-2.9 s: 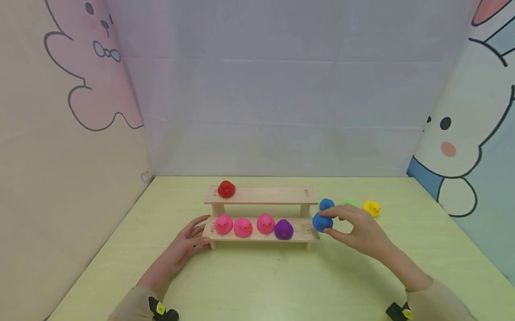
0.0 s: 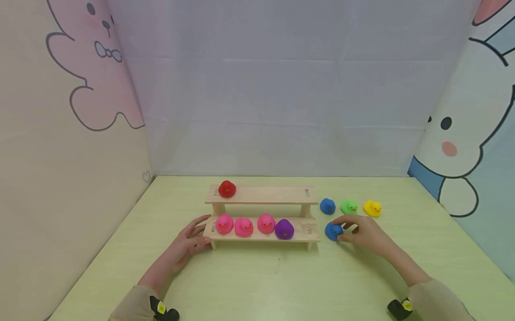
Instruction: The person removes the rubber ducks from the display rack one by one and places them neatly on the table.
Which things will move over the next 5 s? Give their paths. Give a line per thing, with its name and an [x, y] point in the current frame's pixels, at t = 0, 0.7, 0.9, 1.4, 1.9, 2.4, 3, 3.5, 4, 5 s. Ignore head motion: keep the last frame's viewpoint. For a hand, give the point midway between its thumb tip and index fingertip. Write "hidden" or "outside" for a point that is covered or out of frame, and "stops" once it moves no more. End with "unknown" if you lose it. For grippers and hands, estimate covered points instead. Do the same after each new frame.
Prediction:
right hand: [334, 231] [334, 227] [334, 225] [335, 207] [322, 195] [287, 184] [248, 177] [227, 175] [220, 187] [223, 187]

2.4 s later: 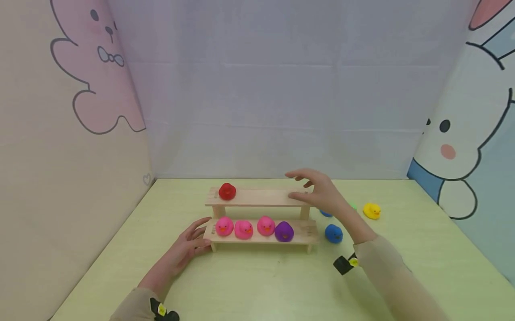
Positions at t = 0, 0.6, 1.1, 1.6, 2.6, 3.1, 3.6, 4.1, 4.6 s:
right hand: [287, 186] [248, 179] [227, 178] [221, 189] [223, 189] [223, 189] [223, 189] [223, 188] [229, 185]

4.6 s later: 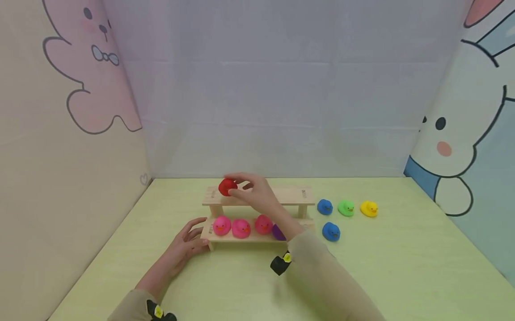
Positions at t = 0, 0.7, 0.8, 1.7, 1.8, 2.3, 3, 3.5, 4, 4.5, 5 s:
red rubber duck: [228, 187] [254, 185] [259, 186] [300, 196] [306, 198] [326, 205] [351, 216] [354, 228] stops
right hand: [226, 184] [252, 183] [258, 184] [302, 195] [308, 196] [328, 202] [352, 216] [354, 228] [354, 232] stops

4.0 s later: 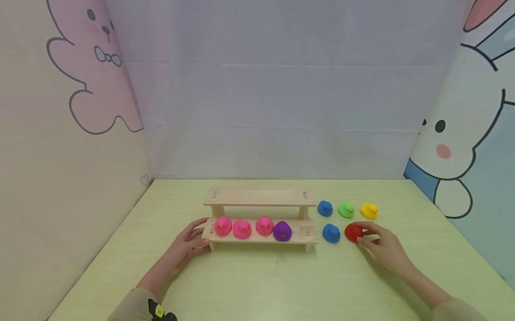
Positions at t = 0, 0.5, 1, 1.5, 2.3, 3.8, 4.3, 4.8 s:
right hand: [354, 233] [354, 233] [355, 234] [355, 234] [356, 233] [311, 218] [290, 226] [280, 231]

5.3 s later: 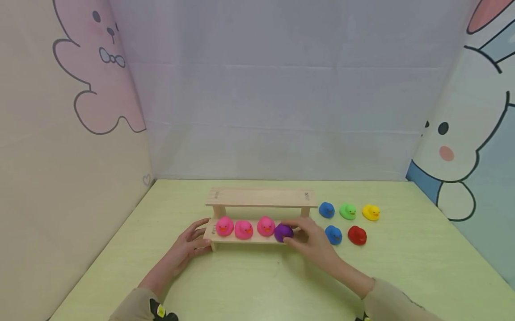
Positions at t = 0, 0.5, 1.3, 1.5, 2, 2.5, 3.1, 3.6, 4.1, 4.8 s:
purple rubber duck: [283, 233] [286, 232] [291, 233] [293, 233] [298, 232] [301, 231] [307, 228] [316, 226] [330, 222] [352, 216]
right hand: [281, 232] [285, 232] [290, 232] [292, 232] [297, 232] [302, 229] [309, 227] [318, 224] [331, 222] [355, 215]

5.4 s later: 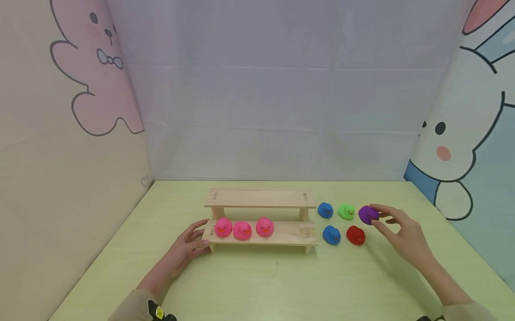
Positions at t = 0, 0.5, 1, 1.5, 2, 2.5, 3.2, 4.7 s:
purple rubber duck: [369, 215] [379, 221] [382, 230] [381, 235] stops
right hand: [370, 214] [381, 220] [384, 229] [383, 235] [382, 235] [383, 235] [383, 232] [301, 216]

